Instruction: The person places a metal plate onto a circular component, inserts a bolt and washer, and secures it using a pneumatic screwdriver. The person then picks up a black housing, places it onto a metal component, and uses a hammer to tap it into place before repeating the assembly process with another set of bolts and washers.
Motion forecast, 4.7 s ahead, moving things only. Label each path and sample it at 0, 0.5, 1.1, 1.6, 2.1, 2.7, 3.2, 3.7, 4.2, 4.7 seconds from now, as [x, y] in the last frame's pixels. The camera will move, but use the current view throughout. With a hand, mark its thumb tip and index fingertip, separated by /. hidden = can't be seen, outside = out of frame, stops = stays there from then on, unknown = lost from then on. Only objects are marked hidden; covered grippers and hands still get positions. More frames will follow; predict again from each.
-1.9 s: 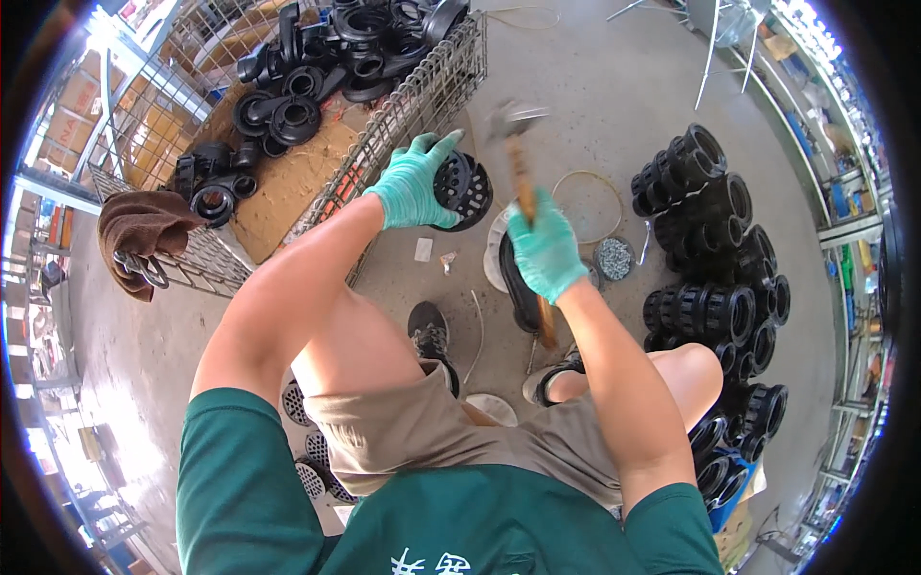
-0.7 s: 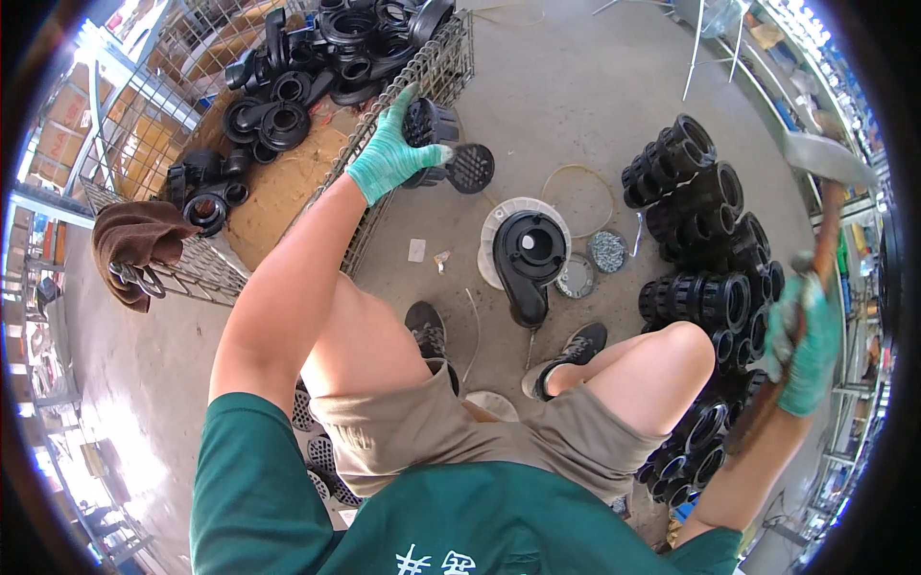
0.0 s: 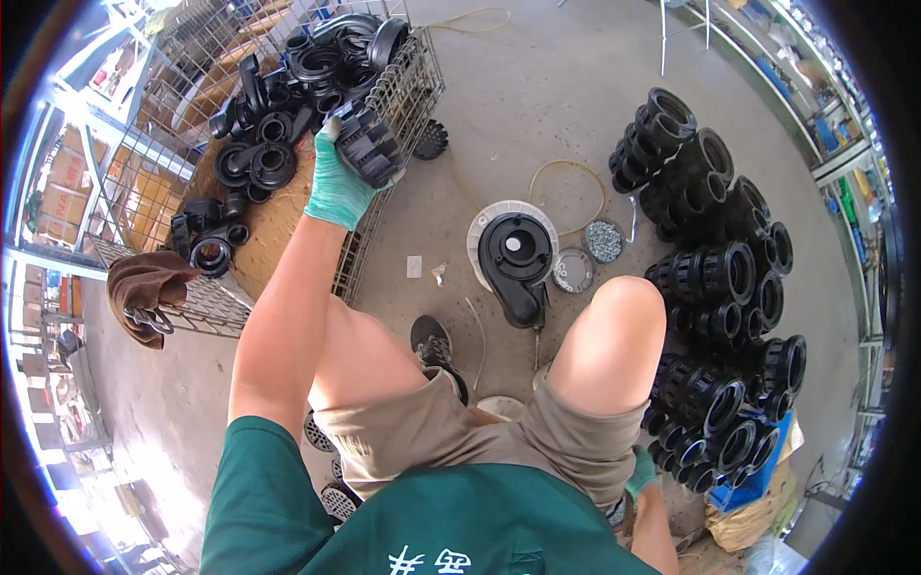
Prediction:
black perforated round strainer: [370, 147] [405, 148] [551, 179] [526, 233] [525, 243] [515, 251] stops
left hand: [329, 112]/[377, 108] [361, 106]/[418, 106] [572, 175]/[522, 139] [503, 281]/[497, 195] [491, 278]/[502, 206] [484, 280]/[492, 216] stops
right hand: [627, 448]/[628, 441] [631, 451]/[628, 449] [554, 223]/[582, 152] [544, 228]/[553, 210] [542, 238]/[554, 235] [536, 249]/[547, 237] [541, 243]/[553, 222] [549, 244]/[543, 232] stops

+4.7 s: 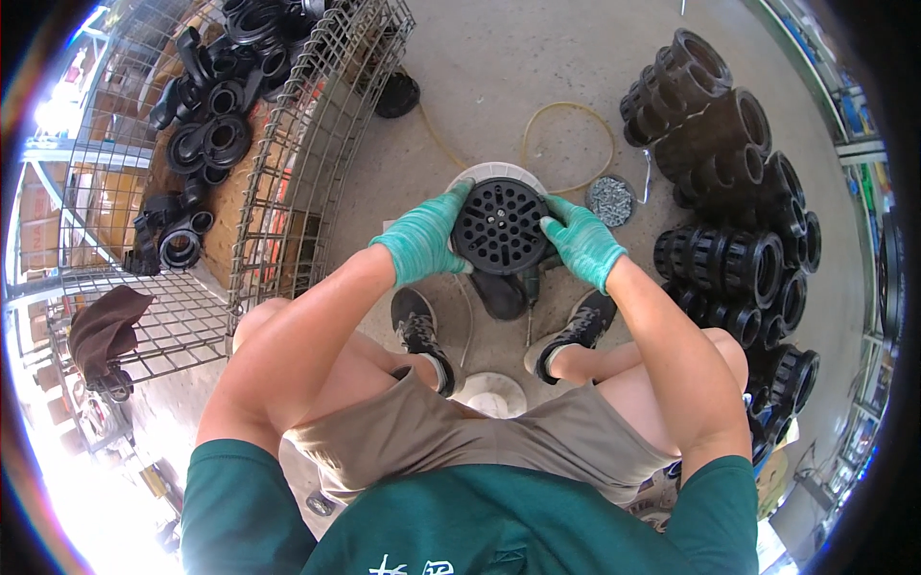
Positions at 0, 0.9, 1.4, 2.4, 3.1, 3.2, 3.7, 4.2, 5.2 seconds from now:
black perforated round strainer: [502, 226] [511, 201] [511, 189] [467, 193] stops
small silver bolts: hidden hidden hidden [601, 199] [571, 212] [567, 201] [535, 181] [510, 150] [551, 181]
right hand: [544, 221]/[544, 198] [616, 220]/[622, 206] [599, 223]/[610, 207] [608, 202]/[604, 182] [602, 205]/[591, 185] [606, 196]/[594, 178] [635, 213]/[635, 205] [556, 252]/[558, 226] [609, 199]/[601, 199]

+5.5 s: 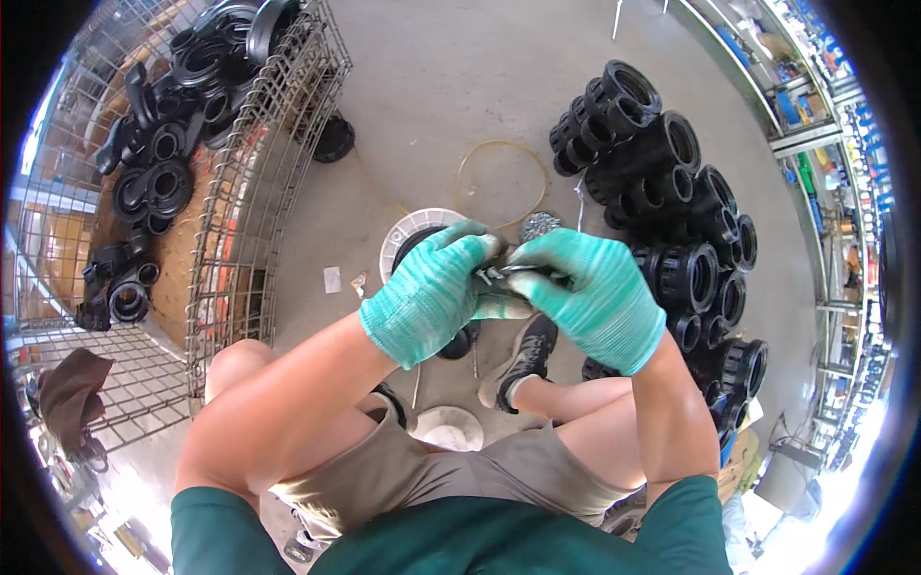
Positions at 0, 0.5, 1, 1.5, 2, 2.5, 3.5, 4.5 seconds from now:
small silver bolts: [489, 273] [471, 281] [493, 247] [482, 242] [484, 236] [485, 235] [481, 233] [405, 181]
small metal washers: [507, 270] [507, 252] [507, 235] [494, 243] [496, 241] [498, 239] [487, 233] [402, 182]
left hand: [493, 242]/[510, 234] [480, 246]/[496, 254] [480, 251]/[493, 241] [493, 249]/[495, 224] [478, 235]/[481, 234] [474, 221]/[481, 230] [473, 242]/[473, 231] [391, 190]/[392, 174]
right hand: [523, 281]/[521, 259] [494, 296]/[497, 282] [521, 242]/[516, 230] [510, 257]/[501, 239] [485, 274]/[484, 238] [491, 255]/[492, 222] [496, 230]/[493, 215] [467, 314]/[480, 308]

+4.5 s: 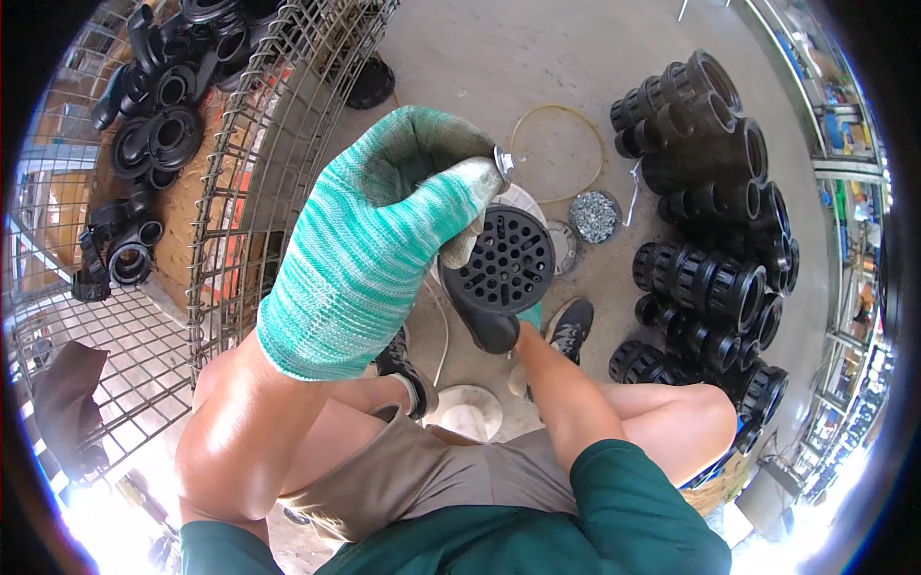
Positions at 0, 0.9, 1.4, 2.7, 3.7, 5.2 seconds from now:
green pneumatic screwdriver: hidden [788, 192] [723, 150] [678, 164] [586, 178] [650, 176]
small silver bolts: [505, 162] [521, 242] [513, 227] [495, 210] hidden hidden
small metal washers: [501, 162] [519, 242] [511, 229] [493, 212] hidden hidden
left hand: [488, 175]/[481, 147] [520, 252]/[504, 233] [514, 239]/[498, 228] [485, 219]/[481, 197] [488, 220]/[481, 203] [562, 219]/[558, 217]
right hand: [499, 287]/[513, 281] [798, 161]/[773, 131] [723, 105]/[714, 104] [659, 147]/[663, 116] [532, 206]/[541, 158] [650, 167]/[625, 144]

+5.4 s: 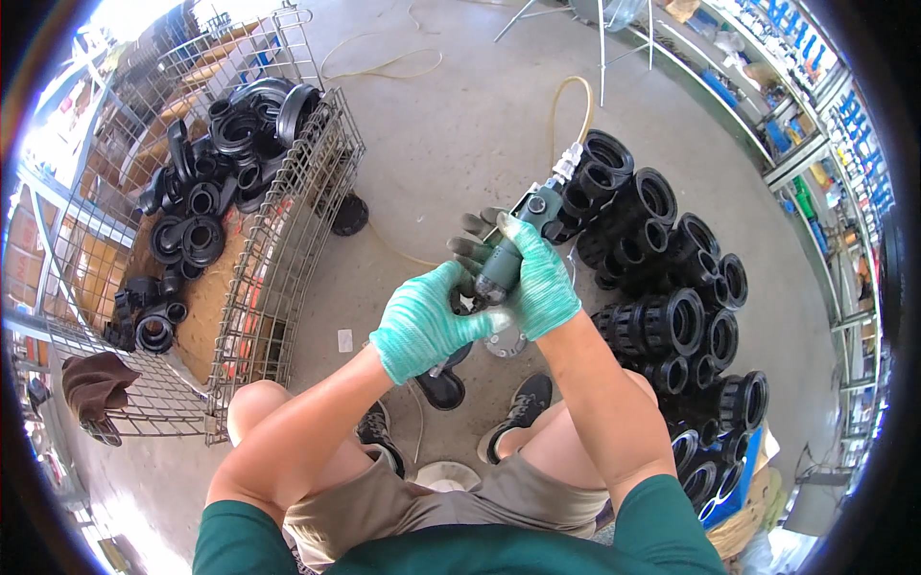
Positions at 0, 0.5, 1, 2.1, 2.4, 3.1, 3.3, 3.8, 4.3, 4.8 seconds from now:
green pneumatic screwdriver: [518, 241] [513, 255] [506, 265] [532, 264] [489, 284] [466, 299] [467, 301] [489, 278] [483, 281] [500, 272]
small silver bolts: [466, 302] hidden hidden [449, 291] [451, 292] [451, 292] [451, 291] [451, 291] [454, 283] [457, 286]
left hand: [510, 315]/[478, 288] [506, 328]/[494, 298] [507, 336]/[504, 314] [428, 255]/[456, 262] [430, 258]/[462, 263] [435, 262]/[463, 263] [438, 264]/[458, 265] [439, 286]/[460, 260] [444, 274]/[470, 257] [445, 291]/[464, 258]
right hand: [506, 218]/[487, 215] [502, 241]/[476, 220] [478, 266]/[467, 246] [507, 271]/[504, 264] [470, 308]/[473, 275] [459, 321]/[458, 281] [458, 323]/[457, 281] [468, 300]/[470, 268] [463, 305]/[470, 275] [474, 290]/[486, 271]

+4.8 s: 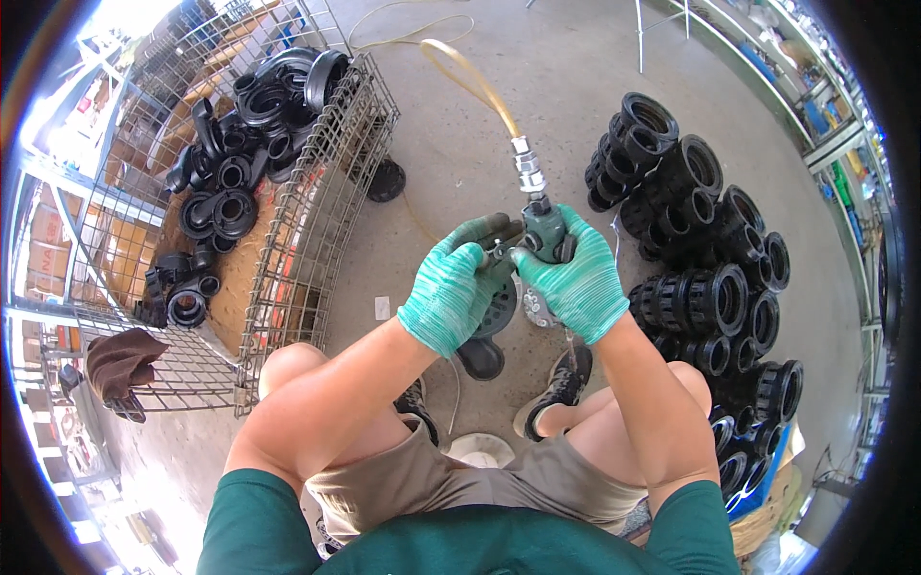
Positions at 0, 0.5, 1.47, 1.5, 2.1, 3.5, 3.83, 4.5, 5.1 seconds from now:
green pneumatic screwdriver: [544, 234] [567, 237] [571, 233] [571, 233] [568, 234] [548, 236] [550, 234] [548, 250] [611, 216]
small silver bolts: [498, 249] [497, 244] [499, 258] [499, 258] [510, 245] [506, 243] [505, 247] [508, 249] [499, 272]
left hand: [486, 254]/[506, 220] [493, 235]/[502, 221] [495, 252]/[506, 234] [496, 253]/[507, 235] [502, 242]/[510, 237] [500, 246]/[509, 236] [499, 249]/[505, 242] [502, 251]/[503, 239] [496, 272]/[495, 266]
right hand: [517, 253]/[530, 234] [532, 239]/[546, 225] [536, 235]/[552, 222] [536, 236]/[553, 222] [535, 238]/[550, 222] [514, 254]/[521, 222] [514, 246]/[530, 218] [521, 242]/[525, 214] [602, 179]/[609, 172]

